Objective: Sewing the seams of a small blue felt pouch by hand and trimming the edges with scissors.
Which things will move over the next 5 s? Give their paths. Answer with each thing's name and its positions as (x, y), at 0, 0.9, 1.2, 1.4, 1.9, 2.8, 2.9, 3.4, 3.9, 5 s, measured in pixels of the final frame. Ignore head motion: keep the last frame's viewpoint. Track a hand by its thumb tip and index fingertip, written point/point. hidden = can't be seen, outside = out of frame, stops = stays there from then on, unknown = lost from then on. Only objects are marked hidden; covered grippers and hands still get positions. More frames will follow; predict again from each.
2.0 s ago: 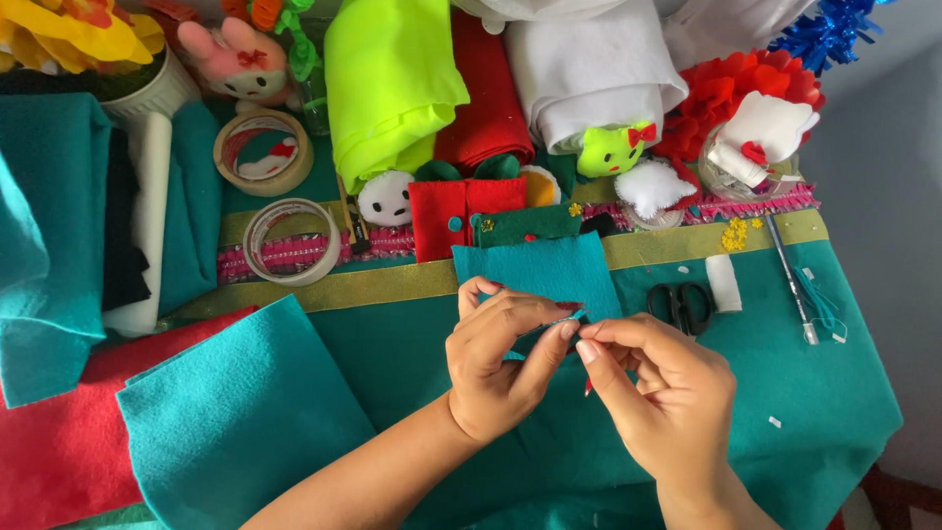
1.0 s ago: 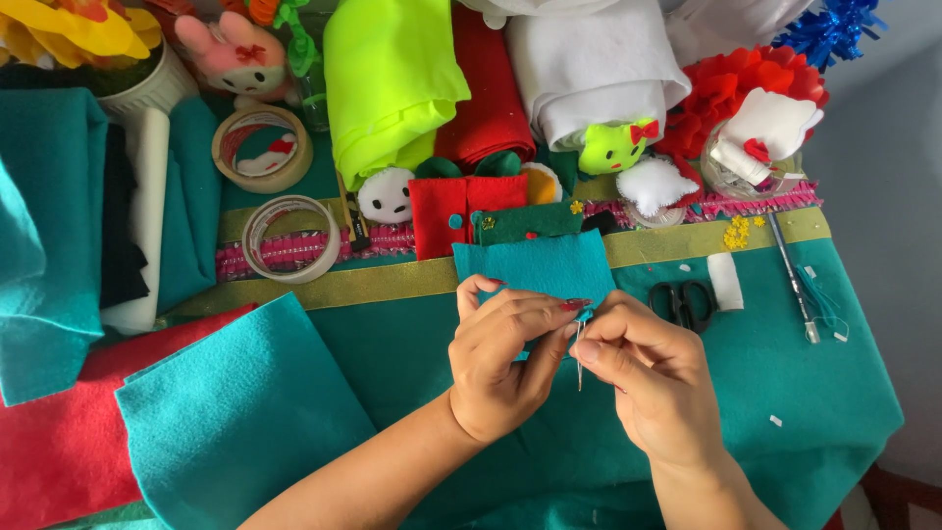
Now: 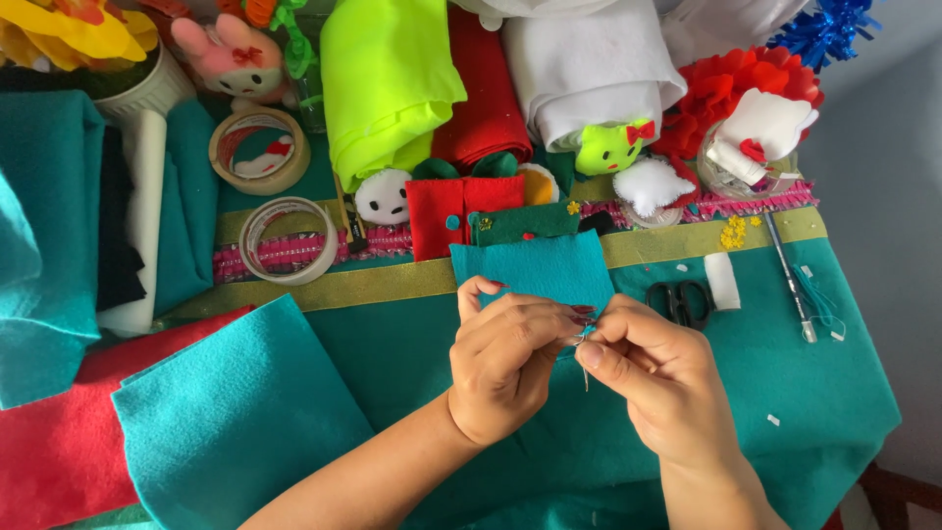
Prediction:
small blue felt pouch: (571, 333) (563, 335) (576, 343) (577, 347) (598, 353) (583, 357) (579, 364) (574, 382) (571, 387) (561, 367)
sewing needle with white thread: (584, 361) (574, 321) (590, 331) (595, 332) (604, 343) (603, 339) (601, 339) (600, 334) (592, 334) (594, 322)
red-headed pin: hidden hidden hidden hidden hidden hidden hidden (596, 415) (590, 425) (578, 408)
left hand: (567, 322)/(576, 336) (559, 311)/(566, 324) (568, 323)/(580, 343) (576, 325)/(584, 342) (579, 333)/(595, 349) (585, 345)/(591, 346) (586, 344)/(591, 343) (580, 341)/(584, 337) (580, 341)/(583, 334) (574, 336)/(576, 324)
right hand: (585, 349)/(595, 366) (573, 351)/(580, 374) (626, 330)/(613, 341) (602, 337)/(600, 319) (625, 318)/(617, 315) (630, 346)/(627, 335) (625, 344)/(624, 335) (618, 337)/(609, 326) (606, 333)/(598, 326) (624, 331)/(618, 320)

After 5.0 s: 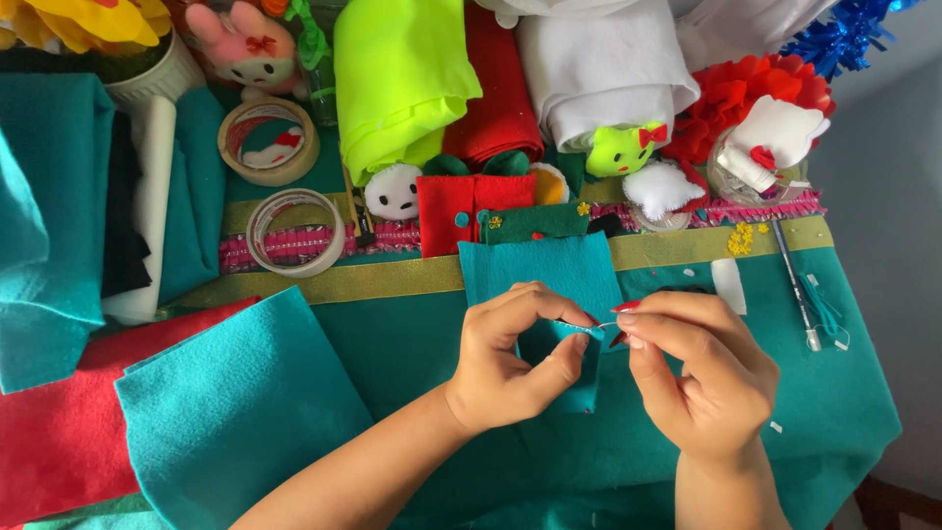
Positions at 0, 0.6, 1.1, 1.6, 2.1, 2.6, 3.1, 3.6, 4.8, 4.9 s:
small blue felt pouch: (571, 368) (562, 348) (558, 345) (554, 345) (553, 343) (555, 347) (568, 409) (585, 416) (568, 358) (563, 347)
sewing needle with white thread: (605, 324) (597, 320) (596, 316) (588, 310) (582, 304) (613, 319) (728, 335) (755, 340) (631, 308) (619, 319)
red-headed pin: (587, 409) hidden hidden hidden hidden hidden (579, 501) (608, 509) (585, 404) hidden
left hand: (584, 338)/(587, 325) (583, 335)/(583, 323) (580, 330)/(582, 321) (573, 328)/(574, 314) (571, 333)/(567, 311) (575, 337)/(574, 317) (586, 329)/(602, 305) (589, 331)/(607, 325) (595, 339)/(597, 327) (594, 337)/(596, 326)
right hand: (636, 334)/(629, 322) (629, 304)/(605, 309) (625, 300)/(605, 303) (614, 313)/(599, 307) (617, 305)/(600, 305) (644, 311)/(643, 308) (738, 342)/(751, 339) (752, 344)/(771, 344) (661, 316)/(658, 314) (645, 321)/(641, 312)

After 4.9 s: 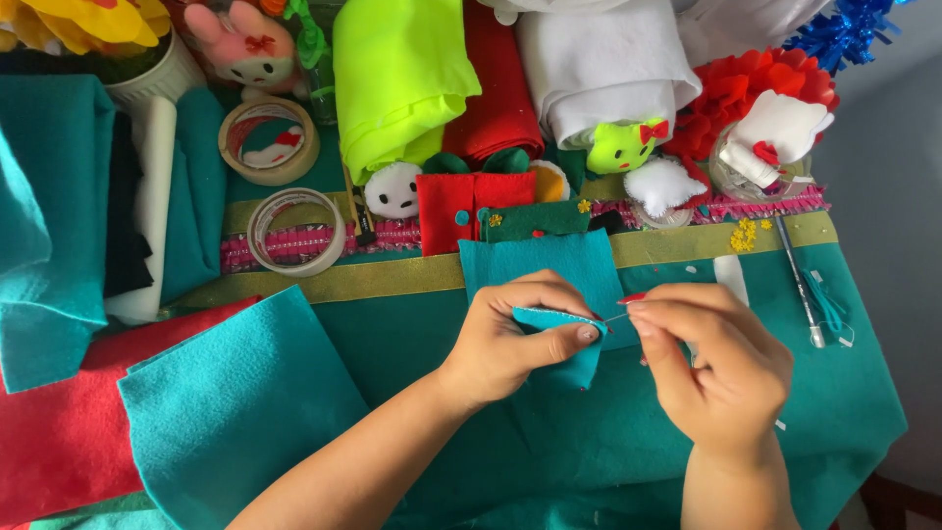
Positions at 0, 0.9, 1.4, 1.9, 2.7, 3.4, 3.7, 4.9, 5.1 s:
small blue felt pouch: (562, 344) (560, 331) (561, 333) (563, 337) (563, 337) (551, 326) (548, 323) (547, 370) (549, 394)
sewing needle with white thread: (618, 317) (613, 338) (608, 336) (606, 331) (601, 321) (595, 322) (591, 350) (660, 416) (725, 387)
red-headed pin: hidden hidden hidden hidden hidden hidden hidden (576, 429) (560, 470)
left hand: (593, 335)/(594, 323) (594, 344)/(593, 329) (590, 337)/(592, 324) (593, 339)/(594, 327) (593, 339)/(591, 325) (587, 326)/(580, 318) (586, 326)/(582, 316) (572, 323)/(571, 316) (584, 351)/(587, 341)
right hand: (644, 318)/(640, 310) (631, 346)/(622, 348) (632, 331)/(619, 328) (625, 328)/(608, 323) (624, 325)/(603, 323) (607, 349)/(607, 324) (593, 361)/(584, 363) (652, 430)/(668, 422) (710, 397)/(736, 406)

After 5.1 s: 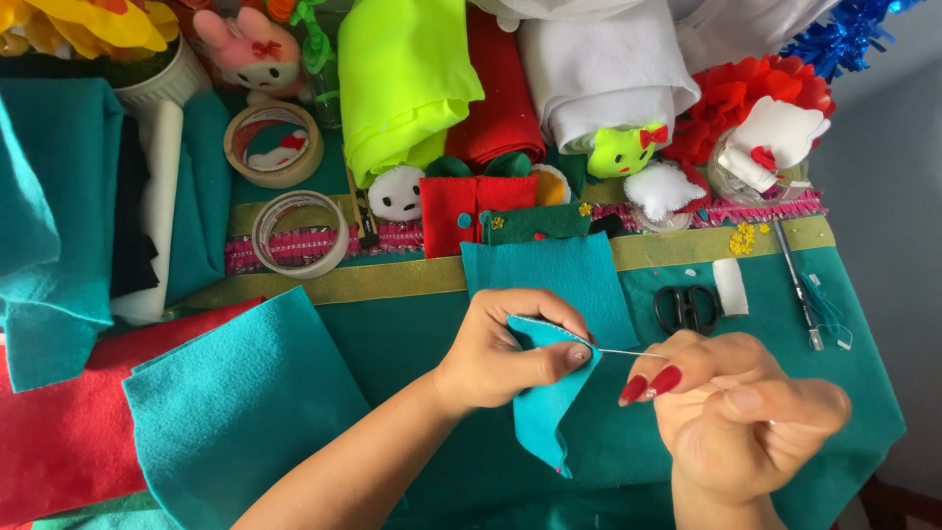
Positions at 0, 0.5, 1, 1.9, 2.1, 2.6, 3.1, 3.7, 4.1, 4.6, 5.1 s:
small blue felt pouch: (551, 395) (554, 399) (566, 368) (560, 360) (559, 365) (561, 361) (565, 369) (565, 374) (563, 377) (571, 397) (585, 375)
black-handled scissors: (684, 314) (684, 314) (684, 314) (710, 398) (703, 395) (729, 380) (706, 402) (700, 406) (712, 391) (726, 347) (746, 348)
sewing needle with white thread: (724, 387) (741, 423) hidden hidden hidden hidden hidden hidden hidden hidden hidden
red-headed pin: (562, 470) (574, 474) (598, 425) (594, 418) (591, 426) (591, 416) (590, 425) (589, 437) (588, 446) (596, 479) (603, 442)
left hand: (585, 352)/(588, 342) (592, 350)/(596, 346) (586, 326)/(580, 320) (580, 311)/(587, 275) (586, 321)/(582, 278) (594, 327)/(591, 265) (602, 342)/(620, 301) (608, 351)/(625, 307) (605, 346)/(609, 259) (587, 313)/(614, 250) (605, 311)/(592, 322)
right hand: (710, 397)/(736, 406) (704, 419)/(763, 451) (702, 252)/(694, 234) (695, 427)/(680, 424) (683, 406)/(717, 415) (722, 394)/(743, 386) (692, 412)/(697, 364) (690, 415)/(691, 365) (696, 403)/(734, 377) (659, 335)/(654, 328) (614, 325)/(618, 334)

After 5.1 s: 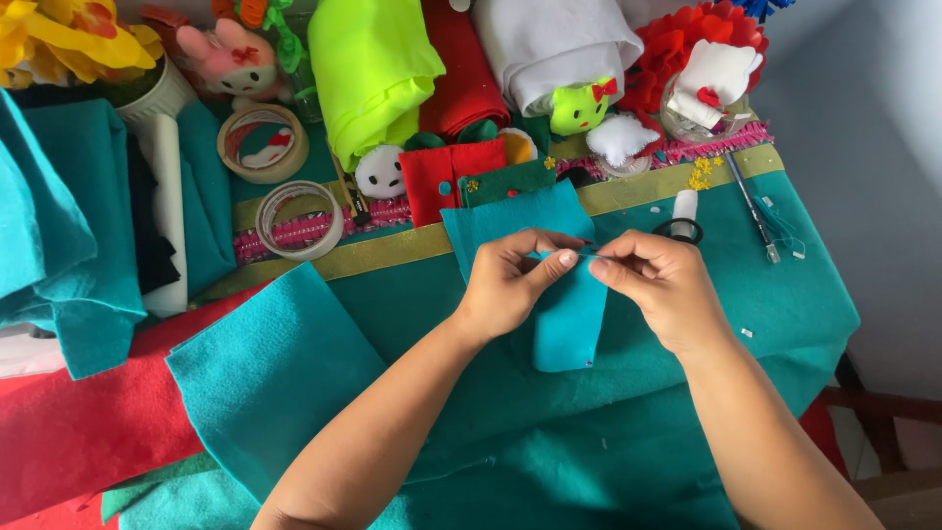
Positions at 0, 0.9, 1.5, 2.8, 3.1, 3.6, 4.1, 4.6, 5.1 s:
small blue felt pouch: (570, 312) (573, 238) (551, 218) (544, 214) (558, 226) (543, 217) (578, 237) (595, 321) (591, 298)
red-headed pin: (589, 362) (600, 297) (607, 254) hidden hidden (757, 265) stops
left hand: (579, 252)/(570, 265) (558, 248)/(525, 169) (571, 267)/(551, 194) (556, 263)/(533, 183) (563, 263)/(547, 198) (564, 260)/(513, 190) (547, 249)/(456, 168) (612, 317)/(619, 322) (590, 300)/(624, 281)
right hand: (589, 264)/(594, 271) (597, 271)/(603, 291) (610, 254)/(609, 251) (750, 261)/(757, 267) (653, 264)/(663, 230) (583, 274)/(594, 286) (655, 268)/(673, 264) (643, 312)/(642, 287) (624, 294)/(628, 288)

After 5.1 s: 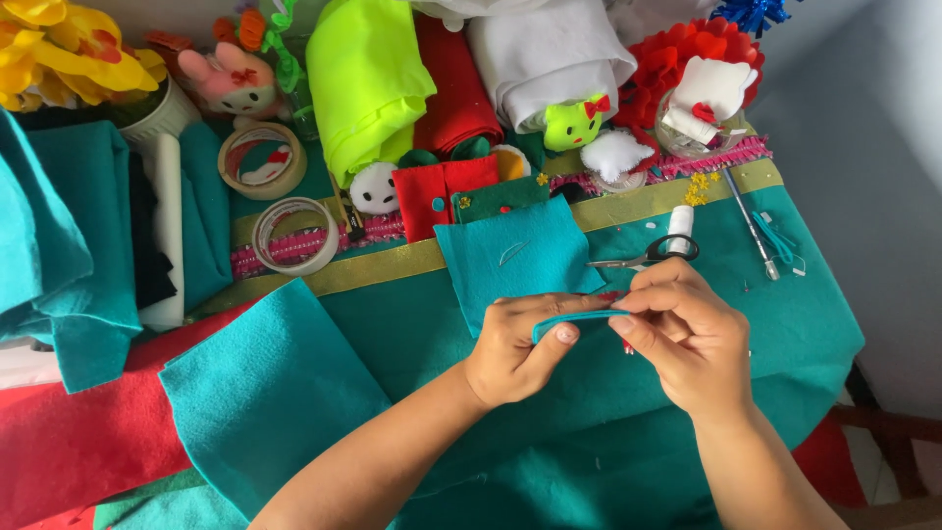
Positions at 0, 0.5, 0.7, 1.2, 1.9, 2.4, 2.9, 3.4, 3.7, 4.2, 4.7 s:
small blue felt pouch: (577, 319) (574, 326) (573, 323) (588, 318) (589, 317) (581, 318) (576, 324) (570, 327) (553, 339) (547, 336) (556, 337)
left hand: (574, 322)/(609, 302) (592, 341)/(606, 305) (586, 325)/(606, 295) (581, 317)/(592, 302) (585, 316)/(584, 303) (590, 315)/(588, 296) (566, 302)/(582, 304) (590, 317)/(586, 309) (553, 268)/(527, 324) (579, 283)/(585, 292) (586, 308)/(581, 313)
right hand: (611, 315)/(616, 309) (605, 320)/(613, 317) (606, 320)/(614, 317) (607, 322)/(614, 320) (610, 328)/(618, 317) (607, 313)/(612, 309) (616, 316)/(620, 312) (602, 319)/(610, 308) (600, 320)/(605, 319) (609, 307)/(610, 305) (591, 312)/(597, 306)

